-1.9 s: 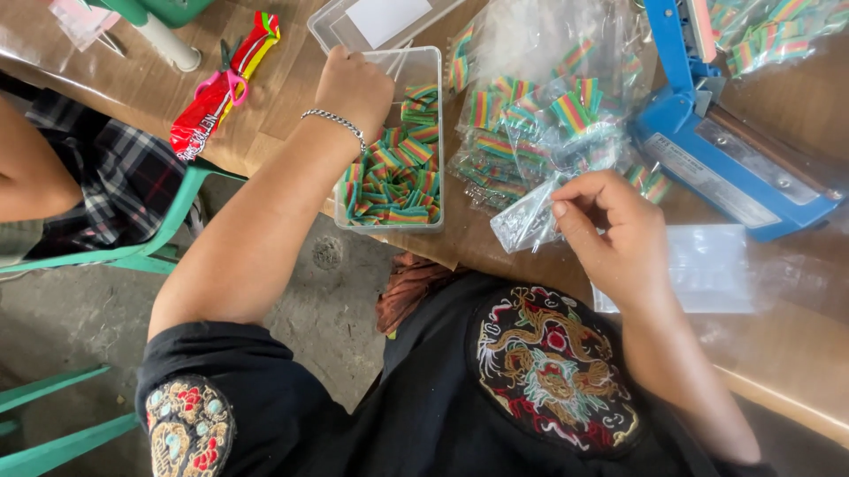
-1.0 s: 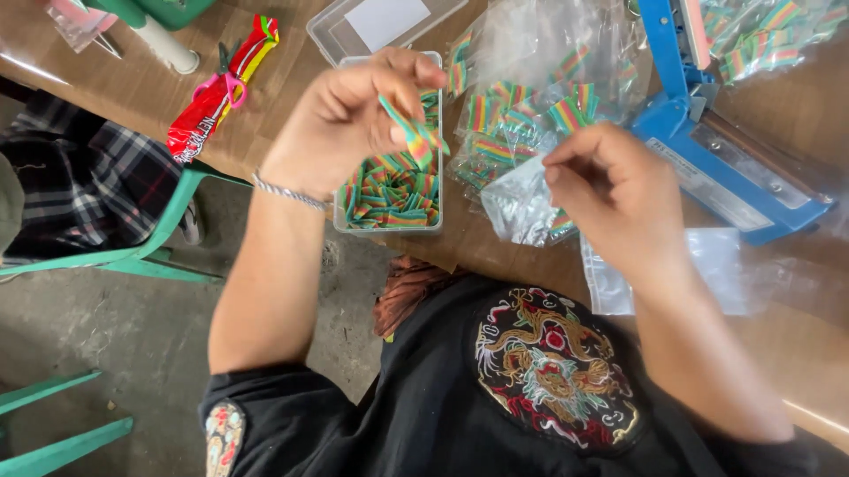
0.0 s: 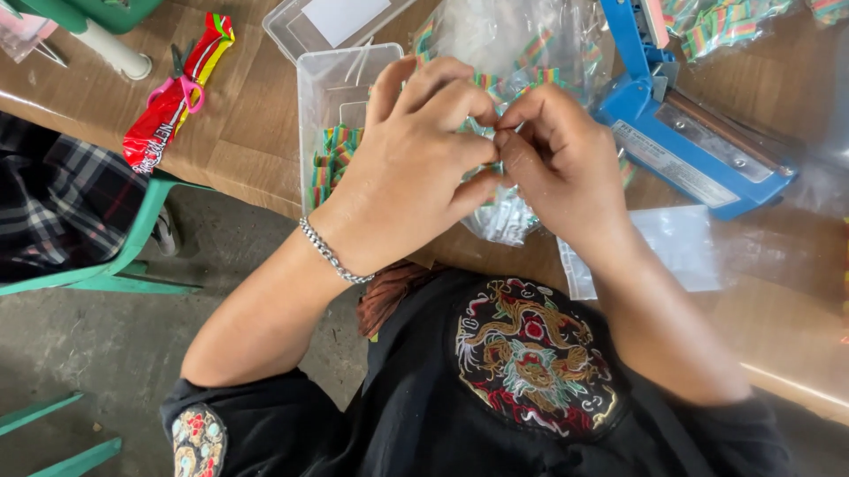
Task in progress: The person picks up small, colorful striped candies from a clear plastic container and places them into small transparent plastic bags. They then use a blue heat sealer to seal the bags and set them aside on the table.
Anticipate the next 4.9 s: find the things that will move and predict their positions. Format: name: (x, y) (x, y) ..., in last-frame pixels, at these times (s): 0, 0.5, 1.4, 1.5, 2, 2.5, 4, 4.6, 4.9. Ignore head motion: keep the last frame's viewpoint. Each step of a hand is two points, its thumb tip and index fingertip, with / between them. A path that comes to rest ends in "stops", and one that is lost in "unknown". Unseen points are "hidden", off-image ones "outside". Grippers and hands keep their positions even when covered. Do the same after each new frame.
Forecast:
small clear plastic bag: (501, 201) (541, 173) (533, 193) (529, 196) (529, 198) (523, 200) stops
rainbow striped candy: (483, 143) (526, 181) (523, 206) (518, 209) (516, 212) stops
left hand: (498, 184)/(475, 164) (341, 83)/(343, 84) (334, 100)/(335, 93) (329, 105)/(347, 91) (328, 97)/(343, 118) (339, 110)/(359, 105) (347, 122)/(361, 104) (359, 127)/(347, 107) (372, 128)/(344, 118)
right hand: (505, 135)/(512, 141) (579, 111)/(580, 106) (565, 145)/(565, 144) (561, 147)/(561, 147) (563, 153)/(557, 154) (556, 157)/(553, 157) (558, 163)/(556, 160) stops

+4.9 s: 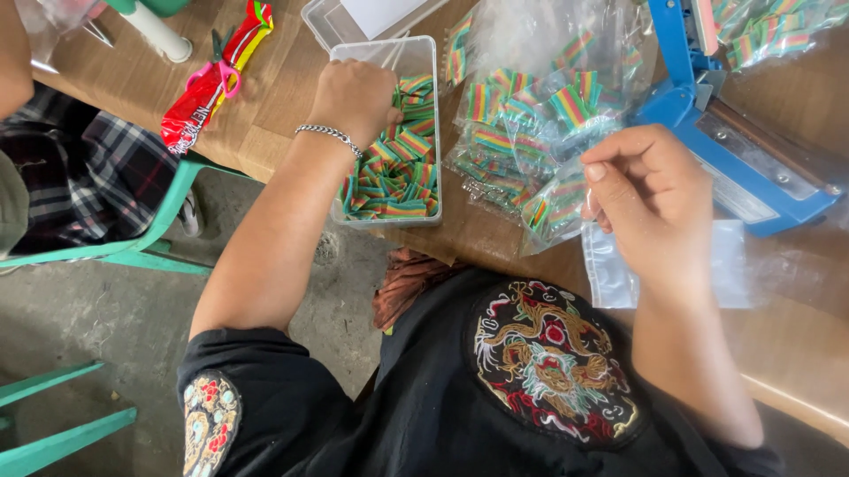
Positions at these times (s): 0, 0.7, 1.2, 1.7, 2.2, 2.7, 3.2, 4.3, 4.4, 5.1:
small clear plastic bag: (556, 207) (557, 208) (554, 208) (549, 214) (545, 215) (560, 198) (598, 122) (593, 75) (593, 75) hidden
rainbow striped candy: (540, 212) (541, 213) (538, 216) (534, 221) (535, 233) hidden hidden hidden hidden hidden
rainbow striped candy: hidden hidden (396, 85) (438, 123) (534, 208) (549, 160) (597, 98) hidden hidden hidden
left hand: (401, 122)/(374, 110) (360, 93)/(371, 106) (357, 81)/(381, 67) (430, 129)/(439, 132) (526, 216)/(512, 197) (581, 216)/(560, 189) (567, 112)/(564, 114) (501, 158)/(507, 115) (493, 169)/(500, 129) (480, 201)/(485, 167)
right hand: (596, 165)/(594, 164) (598, 169)/(594, 168) (595, 170)/(593, 168) (590, 175)/(584, 173) (570, 170)/(568, 169) (593, 159)/(588, 146) (670, 116)/(687, 73) (567, 130)/(626, 61) (569, 137)/(625, 69) (722, 188)/(778, 129)

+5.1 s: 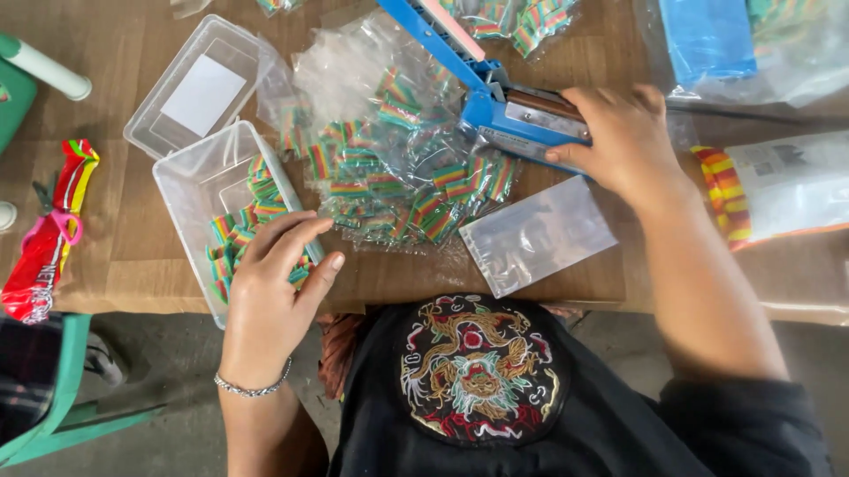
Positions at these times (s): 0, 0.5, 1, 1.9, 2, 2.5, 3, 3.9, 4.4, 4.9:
blue heat sealer: (550, 125) (601, 113) stops
small clear plastic bag: hidden hidden (562, 206) (547, 183) (532, 185) (438, 223) (447, 186) (427, 191) (435, 204) (418, 205)
left hand: (335, 254)/(328, 222) (338, 267)/(335, 233) (366, 273)/(363, 238) (427, 264)/(427, 228) (445, 252)/(432, 203) (417, 207)/(409, 171) (365, 205)/(359, 188) (427, 238)/(412, 236) (381, 233)/(373, 234) (255, 178)/(256, 174)
right hand: (550, 155)/(569, 94) (621, 144)/(636, 77) (557, 214)/(564, 188) (579, 177)/(565, 173) (560, 185)/(558, 186) (506, 217)/(491, 193) (510, 180)/(508, 188) (456, 206)/(455, 222) (433, 209)/(428, 201) (429, 192)/(425, 191)

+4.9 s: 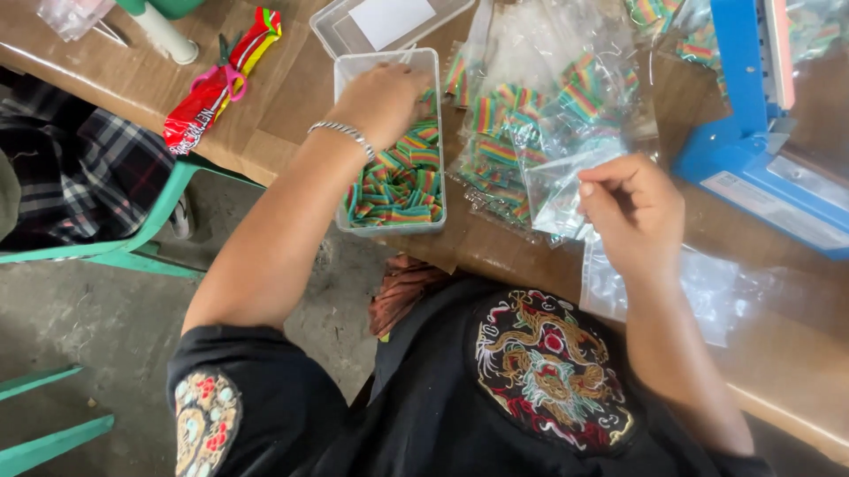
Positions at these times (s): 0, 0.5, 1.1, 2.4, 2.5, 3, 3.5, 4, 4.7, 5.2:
small clear plastic bag: (570, 192) (570, 203) (567, 214) (551, 201) (555, 199) (556, 224) (596, 201) (581, 207) (556, 222) (557, 223)
rainbow striped candy: hidden hidden hidden (521, 194) (533, 207) (558, 191) (592, 195) (574, 205) (565, 212) (558, 218)
rainbow striped candy: hidden hidden hidden hidden hidden hidden hidden (407, 97) (551, 214) (565, 209)
left hand: (409, 106)/(411, 103) (399, 127)/(404, 120) (437, 158)/(408, 125) (505, 213)/(545, 177) (506, 209)/(548, 193) (529, 187)/(553, 174) (391, 101)/(383, 110) (382, 97)/(371, 117) (540, 209)/(522, 205) (570, 175)/(531, 169)
right hand: (587, 184)/(586, 181) (590, 196)/(589, 193) (586, 205)/(585, 203) (569, 177)/(566, 175) (567, 175)/(566, 172) (579, 173)/(579, 173) (652, 177)/(652, 172) (625, 187)/(625, 184) (585, 199)/(586, 194) (590, 191)/(591, 188)

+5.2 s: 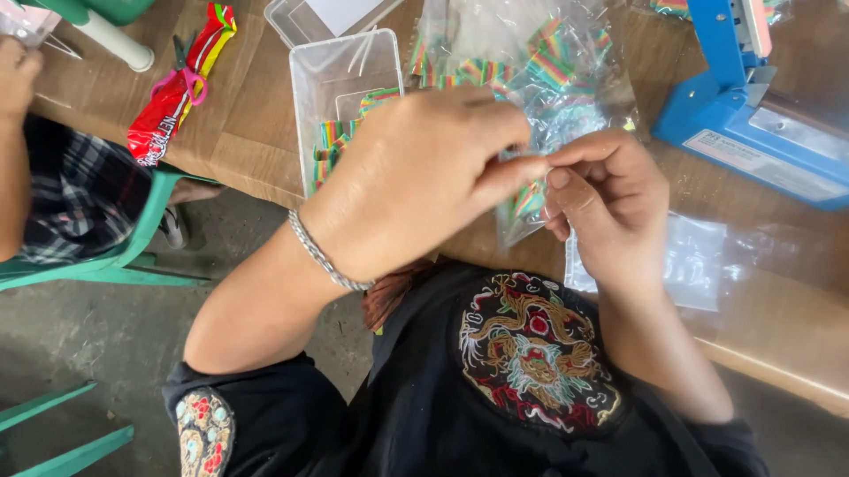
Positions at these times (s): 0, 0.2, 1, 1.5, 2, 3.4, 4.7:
small clear plastic bag: (525, 205) (537, 198) (523, 205) (574, 160) (534, 54) hidden hidden
small clear plastic bag: hidden hidden hidden hidden hidden (579, 157) (599, 222)
rainbow striped candy: (527, 200) (528, 201) (547, 186) (558, 177) hidden hidden hidden
rainbow striped candy: hidden hidden (524, 185) (586, 159) hidden hidden hidden
left hand: (530, 155)/(488, 153) (416, 85)/(395, 84) (512, 182)/(484, 190) (516, 177)/(503, 172) (466, 227)/(464, 206) (551, 212)/(552, 174) (606, 275)/(576, 239)
right hand: (557, 169)/(557, 166) (571, 165)/(571, 163) (552, 167)/(552, 163) (648, 109)/(647, 93) (553, 57)/outside (583, 204)/(601, 188) (602, 224)/(607, 241)

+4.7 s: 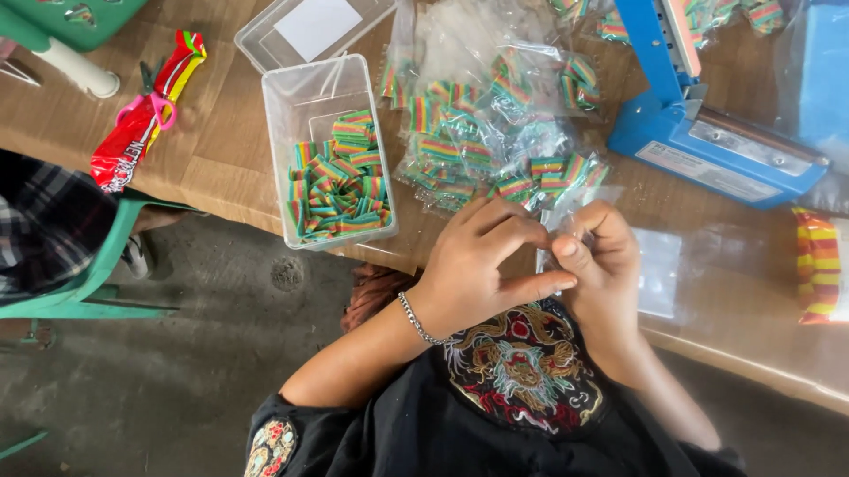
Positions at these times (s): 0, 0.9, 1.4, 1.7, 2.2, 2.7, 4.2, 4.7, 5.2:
small clear plastic bag: (564, 225) (548, 223) (534, 226) (535, 220) (484, 215) (483, 205) (513, 216) (510, 224) (505, 215)
rainbow striped candy: hidden hidden (351, 119) (350, 111) (400, 194) (463, 185) (510, 218) (499, 230) (500, 225)
rainbow striped candy: hidden hidden hidden hidden hidden hidden (358, 112) (512, 201) (511, 210)
left hand: (573, 274)/(544, 242) (361, 137)/(374, 127) (338, 133)/(326, 127) (336, 104)/(330, 114) (415, 191)/(439, 189) (437, 177)/(432, 184) (348, 113)/(337, 126) (506, 204)/(480, 204) (399, 134)/(388, 143)
right hand: (567, 227)/(573, 244) (564, 206)/(566, 199) (556, 207)/(557, 201) (556, 201)/(558, 196) (486, 174)/(487, 173) (487, 161)/(490, 165) (541, 178)/(542, 175) (524, 179)/(523, 179) (537, 171)/(537, 171)

